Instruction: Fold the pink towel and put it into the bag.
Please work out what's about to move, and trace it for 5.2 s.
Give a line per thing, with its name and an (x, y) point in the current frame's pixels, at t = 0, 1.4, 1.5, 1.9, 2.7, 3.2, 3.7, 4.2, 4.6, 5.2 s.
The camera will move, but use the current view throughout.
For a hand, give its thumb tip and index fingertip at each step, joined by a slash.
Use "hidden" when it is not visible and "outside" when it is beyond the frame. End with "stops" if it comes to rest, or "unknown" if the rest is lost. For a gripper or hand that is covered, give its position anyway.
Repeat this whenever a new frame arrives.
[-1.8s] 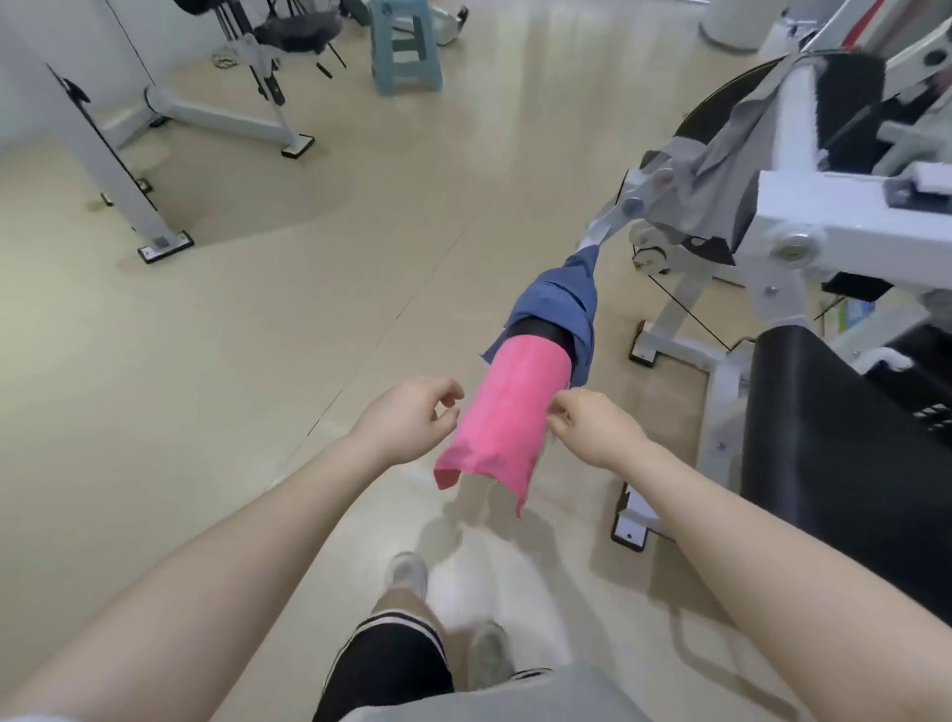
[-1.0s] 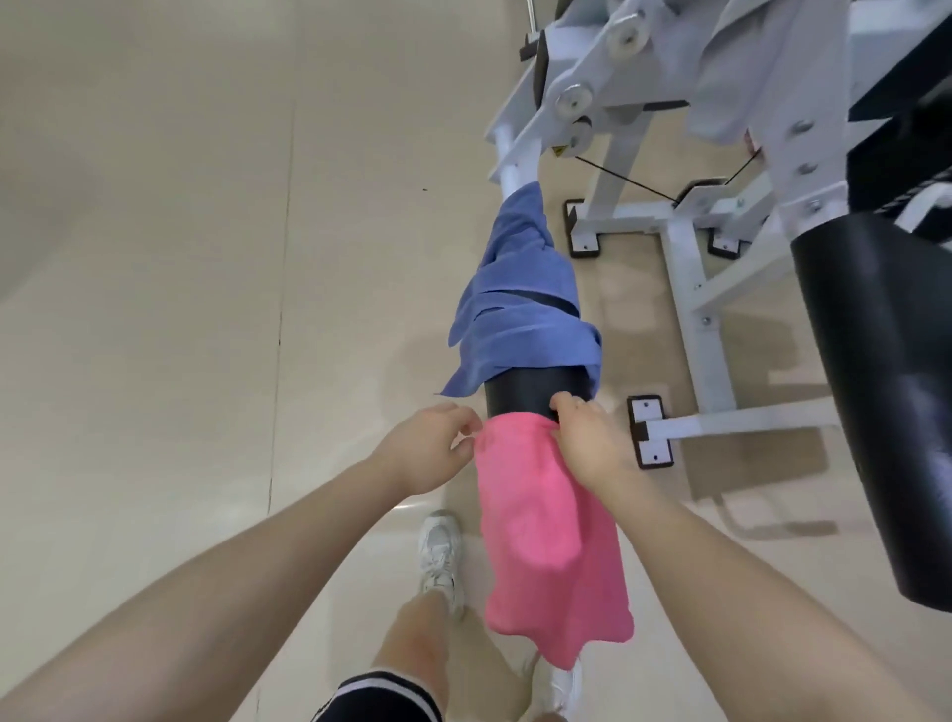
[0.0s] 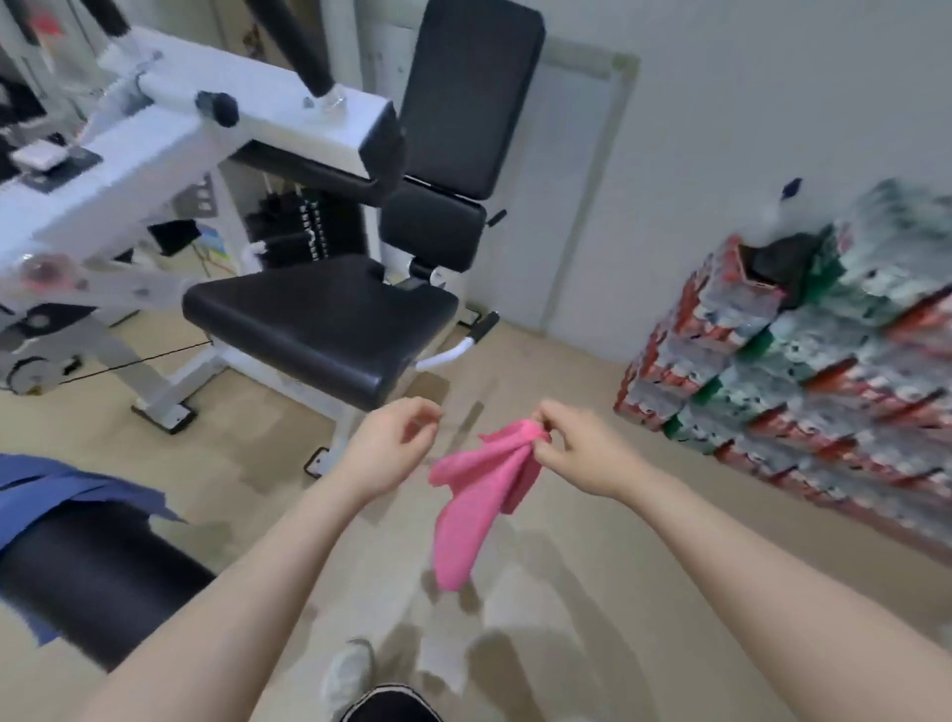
pink towel: (480, 491) outside outside outside outside outside outside outside outside outside
left hand: (431, 422)/(441, 413) outside outside outside (904, 170)/(895, 171) outside outside outside outside (891, 209)/(868, 232)
right hand: (532, 444)/(537, 442) outside outside outside outside outside outside outside outside (889, 179)/(884, 181)

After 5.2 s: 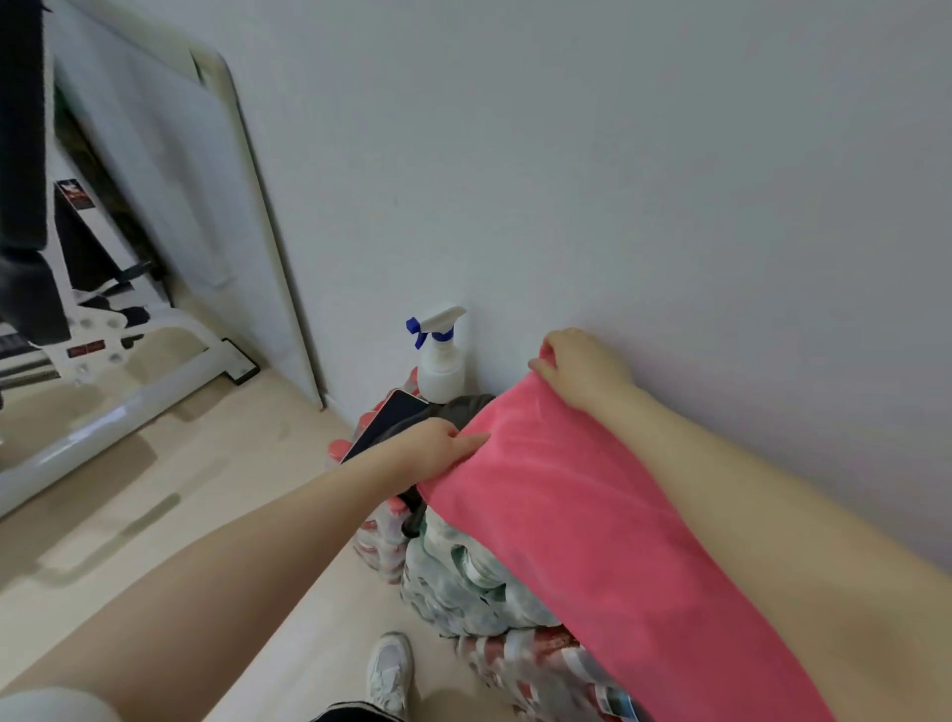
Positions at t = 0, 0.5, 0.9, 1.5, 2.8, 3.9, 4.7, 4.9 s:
pink towel: (610, 551) (573, 481) (586, 494) (751, 701) (702, 647) (701, 636) outside outside
left hand: (491, 430)/(464, 460) (448, 325)/(426, 333) (455, 273)/(443, 278) (886, 688)/outside (914, 640)/(906, 632) (824, 553)/(789, 528) (752, 486)/(757, 499) (706, 568)/(738, 575)
right hand: (533, 360)/(546, 355) (559, 252)/(549, 252) (583, 173)/(564, 175) (951, 514)/outside (876, 625)/(890, 634) outside outside outside

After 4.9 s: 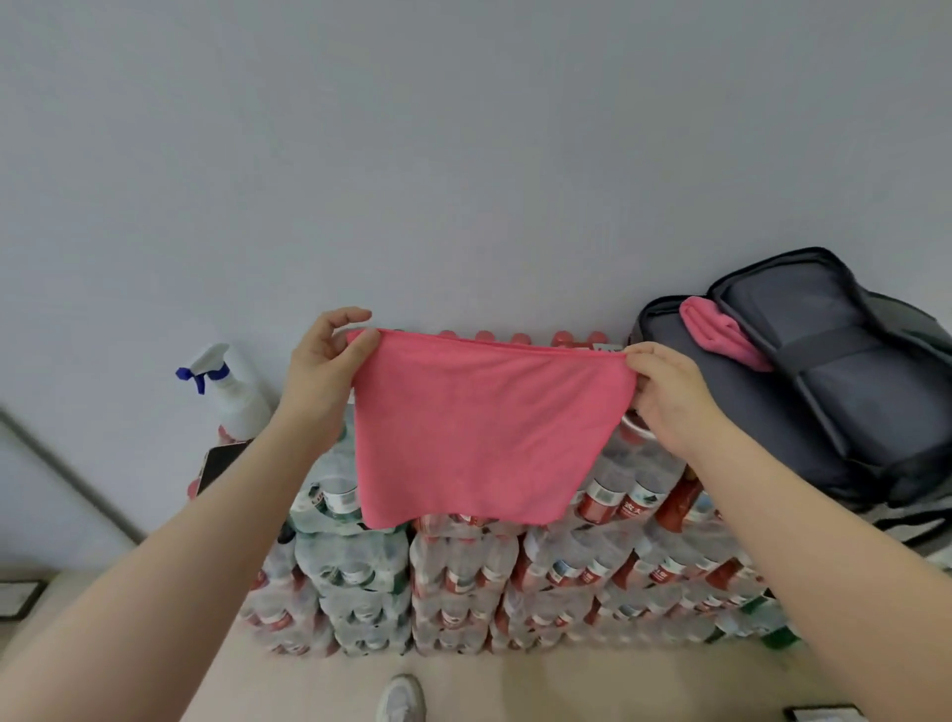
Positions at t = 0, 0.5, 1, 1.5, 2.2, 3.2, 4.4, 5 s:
pink towel: (479, 429) (452, 475) (423, 400) (411, 408) (432, 405) (447, 420) (439, 439) (438, 435)
left hand: (372, 331)/(372, 316) (326, 386)/(334, 391) (316, 311)/(332, 314) (388, 362)/(392, 335) (357, 431)/(342, 406) (378, 494)/(374, 492) (351, 497)/(339, 503) (329, 503)/(308, 506)
right hand: (620, 359)/(619, 358) (565, 359)/(558, 360) (515, 306)/(512, 302) (413, 361)/(422, 334) (533, 419)/(541, 414) (533, 456)/(540, 458) (523, 486)/(529, 485) (556, 480)/(552, 479)

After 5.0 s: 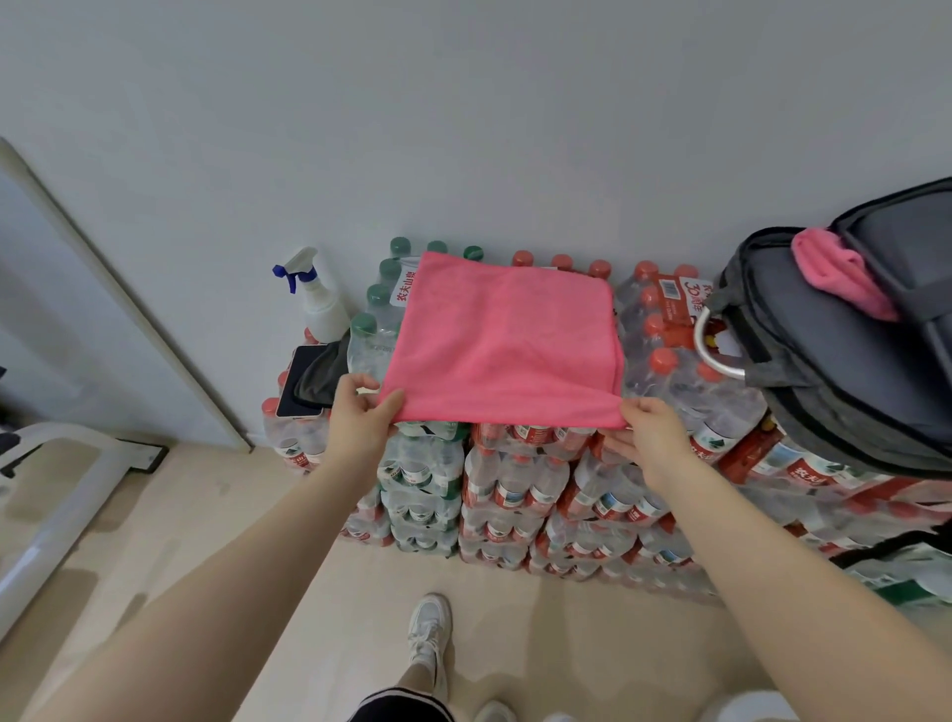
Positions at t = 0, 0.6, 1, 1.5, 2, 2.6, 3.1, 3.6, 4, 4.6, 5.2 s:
pink towel: (507, 342) (516, 346) (513, 318) (516, 304) (510, 297) (510, 303) (511, 272) (510, 278) (503, 278) (523, 265) (500, 274)
left hand: (402, 389)/(383, 388) (394, 389)/(406, 378) (397, 297)/(417, 308) (425, 250)/(430, 250) (431, 247)/(436, 250) (429, 259)/(430, 257) (482, 264)/(480, 249) (473, 274)/(459, 237) (563, 289)/(551, 246) (528, 265)/(528, 247) (476, 266)/(440, 260)
right hand: (619, 404)/(615, 402) (659, 386)/(647, 376) (631, 341)/(628, 342) (601, 273)/(604, 273) (589, 264)/(591, 264) (585, 274)/(590, 268) (483, 265)/(492, 238) (578, 274)/(607, 272) (586, 283)/(599, 298) (547, 252)/(549, 229) (506, 257)/(531, 247)

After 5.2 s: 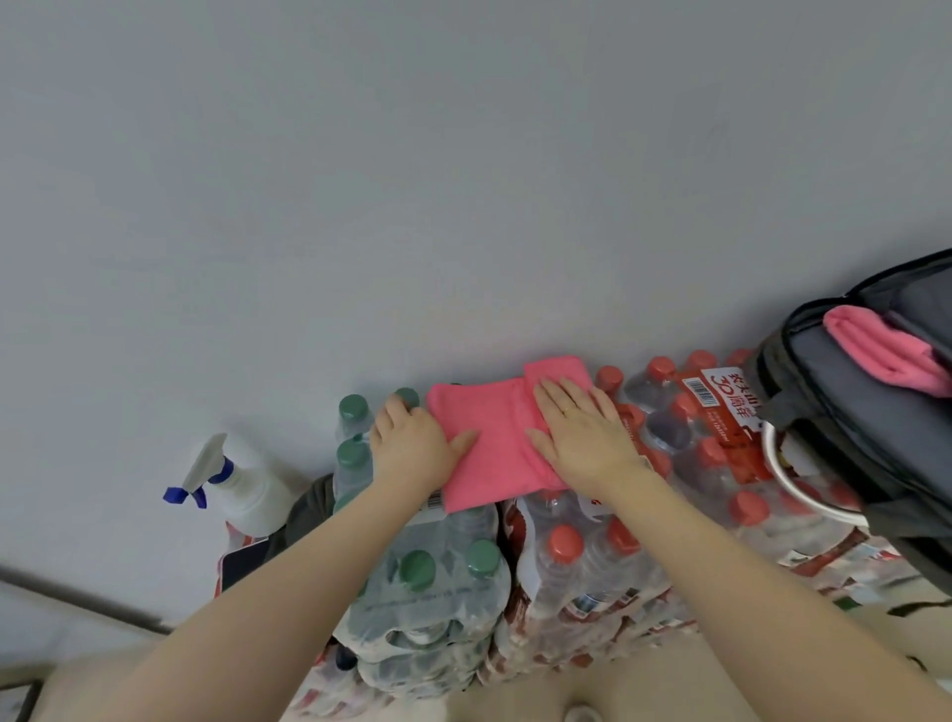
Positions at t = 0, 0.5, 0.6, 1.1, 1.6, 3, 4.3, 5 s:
pink towel: (513, 435) (541, 416) (563, 419) (565, 419) (580, 415) outside outside outside
gray backpack: (870, 402) (870, 402) (870, 402) (870, 402) (870, 402) outside outside outside
left hand: (473, 425)/(416, 416) (531, 373)/(522, 374) (568, 371)/(561, 373) (593, 471)/(565, 375) (573, 382)/(576, 367) outside outside (851, 404)/(817, 363)
right hand: (525, 422)/(535, 381) (551, 395)/(546, 371) (585, 405)/(561, 382) (571, 432)/(572, 376) (591, 469)/(590, 424) outside outside outside

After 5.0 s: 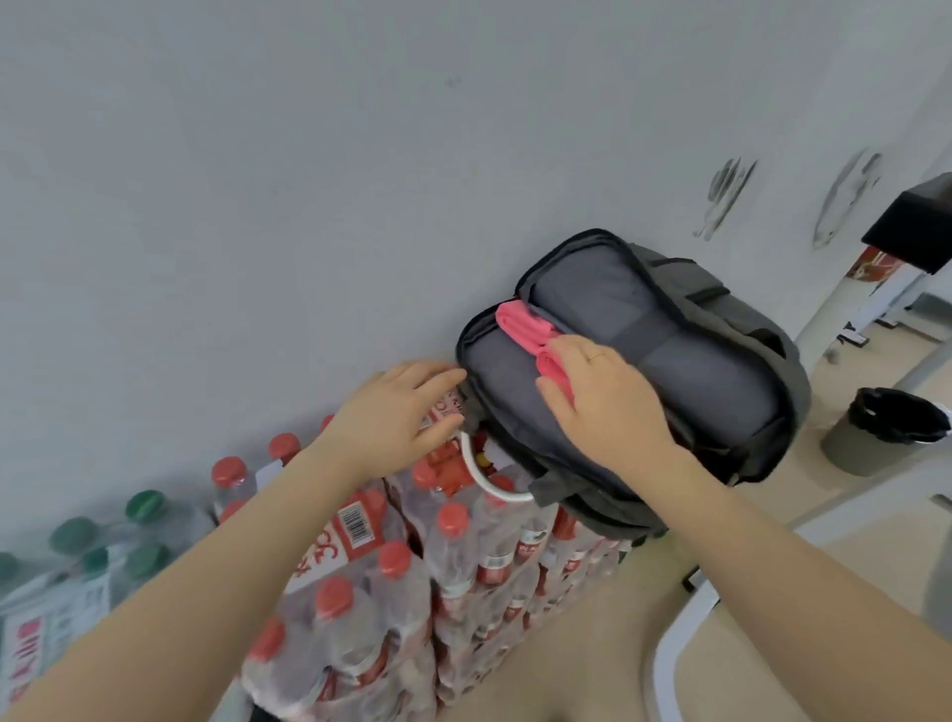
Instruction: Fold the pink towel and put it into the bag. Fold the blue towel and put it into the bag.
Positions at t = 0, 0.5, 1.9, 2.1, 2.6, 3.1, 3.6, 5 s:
pink towel: (555, 375) (579, 387) stops
left hand: (461, 413)/(459, 375) (80, 654)/(94, 577) unknown
right hand: (540, 377)/(551, 354) (209, 583)/(204, 536) unknown

